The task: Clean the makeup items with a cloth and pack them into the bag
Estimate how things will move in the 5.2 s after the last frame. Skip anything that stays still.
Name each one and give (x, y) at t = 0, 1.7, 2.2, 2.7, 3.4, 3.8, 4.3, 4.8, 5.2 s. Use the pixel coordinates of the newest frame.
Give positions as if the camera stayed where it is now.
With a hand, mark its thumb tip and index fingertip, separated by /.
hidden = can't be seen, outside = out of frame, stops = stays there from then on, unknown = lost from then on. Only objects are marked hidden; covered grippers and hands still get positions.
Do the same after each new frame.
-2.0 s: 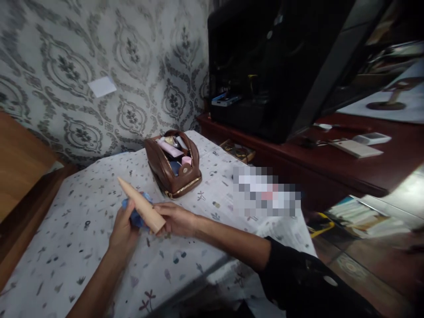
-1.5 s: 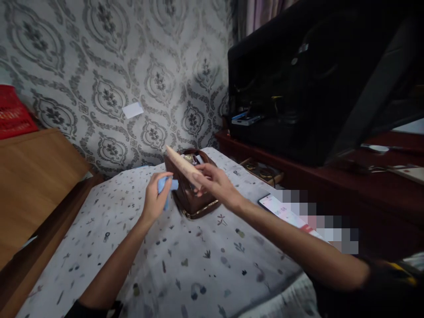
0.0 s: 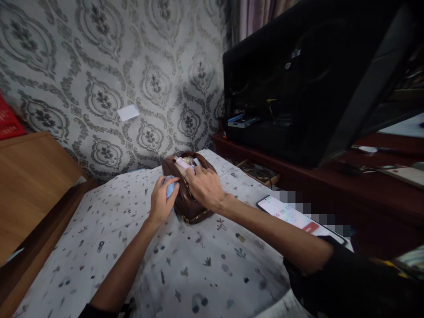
light blue cloth: (170, 186) (179, 155) (164, 166) (167, 160) (162, 169) (166, 169) (183, 182) stops
left hand: (177, 184)/(180, 179) (178, 160)/(180, 159) (175, 166)/(177, 165) (171, 154)/(172, 153) (164, 165)/(164, 161) (179, 158)/(183, 156) (206, 191)/(212, 192) (202, 186)/(205, 187) (210, 196)/(207, 189)
right hand: (192, 177)/(188, 173) (190, 170)/(189, 166) (189, 179)/(186, 174) (186, 175)/(184, 166) (188, 152)/(184, 161) (188, 150)/(185, 162) (187, 167)/(188, 160) (190, 167)/(187, 163) (193, 173)/(189, 162)

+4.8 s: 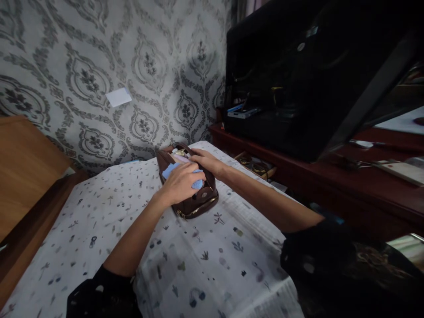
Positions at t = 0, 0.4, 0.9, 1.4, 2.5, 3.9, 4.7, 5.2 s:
light blue cloth: (180, 175) (178, 176) (179, 175) (171, 172) (148, 154) (163, 162) (183, 158) (176, 155)
slim white cosmetic tube: hidden hidden hidden hidden (172, 145) (184, 161) stops
left hand: (200, 180)/(203, 181) (209, 190)/(205, 183) (206, 185)/(204, 182) (186, 166)/(192, 167) (161, 135)/(160, 137) (176, 156)/(180, 155) (186, 157)/(192, 155) (184, 158)/(185, 158)
right hand: (188, 159)/(184, 155) (191, 165)/(186, 153) (192, 160)/(187, 154) (194, 160)/(191, 160) (180, 176)/(193, 161) stops

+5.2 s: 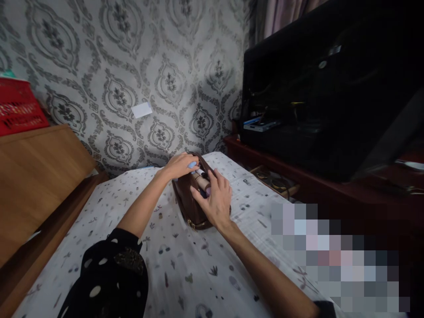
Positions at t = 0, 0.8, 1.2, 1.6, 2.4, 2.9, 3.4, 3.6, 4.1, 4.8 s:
light blue cloth: (191, 165) (189, 163) (194, 159) (170, 162) (139, 216) stops
left hand: (198, 168)/(198, 168) (196, 162)/(198, 161) (201, 156)/(202, 160) (169, 145)/(173, 147) (179, 153)/(181, 156) (181, 149)/(181, 147) (184, 151)/(180, 140) (184, 151)/(181, 139) (186, 163)/(194, 154) (186, 165)/(191, 154)
right hand: (192, 187)/(207, 171) (192, 186)/(207, 170) (190, 187)/(206, 172) (191, 190)/(200, 177) (190, 191)/(199, 177) (189, 191)/(199, 176) (189, 191)/(199, 176) (189, 191)/(200, 177) (189, 190)/(202, 169) (187, 192)/(210, 167)

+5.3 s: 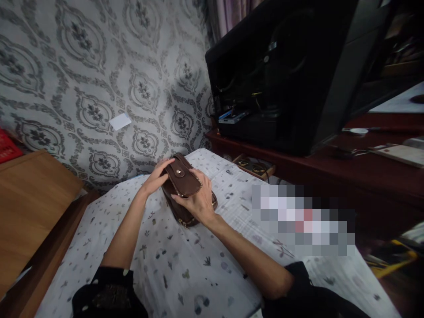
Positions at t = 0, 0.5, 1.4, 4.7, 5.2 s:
left hand: (172, 173)/(175, 161) (181, 187)/(193, 173) (182, 191)/(189, 170) (159, 154)/(157, 154) (167, 151)/(166, 152)
right hand: (174, 195)/(188, 169) (182, 200)/(194, 163) (185, 200)/(188, 173) (176, 201)/(186, 177) (175, 201)/(186, 178)

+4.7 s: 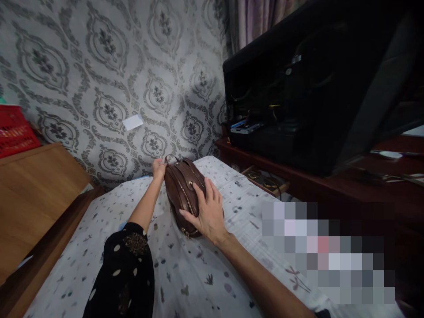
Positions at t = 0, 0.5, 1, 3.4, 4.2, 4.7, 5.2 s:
left hand: (167, 158)/(165, 157) (176, 155)/(174, 156) (182, 155)/(180, 154) (182, 150)/(181, 153) (169, 161)/(168, 165) (170, 163)/(168, 167) (185, 157)/(182, 161)
right hand: (181, 208)/(193, 185) (180, 209)/(193, 185) (180, 210)/(192, 185) (186, 203)/(189, 185) stops

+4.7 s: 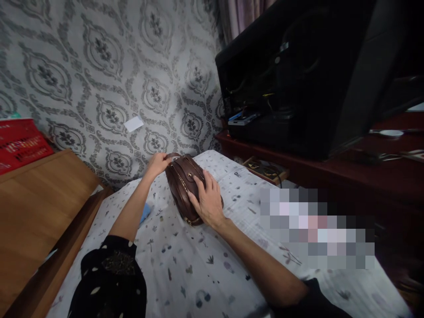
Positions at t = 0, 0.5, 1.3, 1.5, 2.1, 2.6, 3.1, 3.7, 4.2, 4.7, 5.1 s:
left hand: (171, 159)/(169, 163) (185, 152)/(182, 157) (186, 155)/(184, 161) (186, 161)/(184, 158) (179, 180)/(172, 168) (195, 177)/(198, 174) (193, 176)/(195, 175) (199, 188)/(195, 174) (197, 187)/(195, 174) (167, 174)/(168, 163) (171, 173)/(176, 166)
right hand: (190, 191)/(194, 177) (188, 193)/(191, 179) (196, 189)/(200, 175) (196, 188)/(199, 176) (195, 188)/(195, 177) (195, 189)/(194, 179) (210, 180)/(207, 174) (210, 179)/(208, 174) (201, 187)/(208, 175) (190, 197)/(203, 176) (190, 196)/(202, 176)

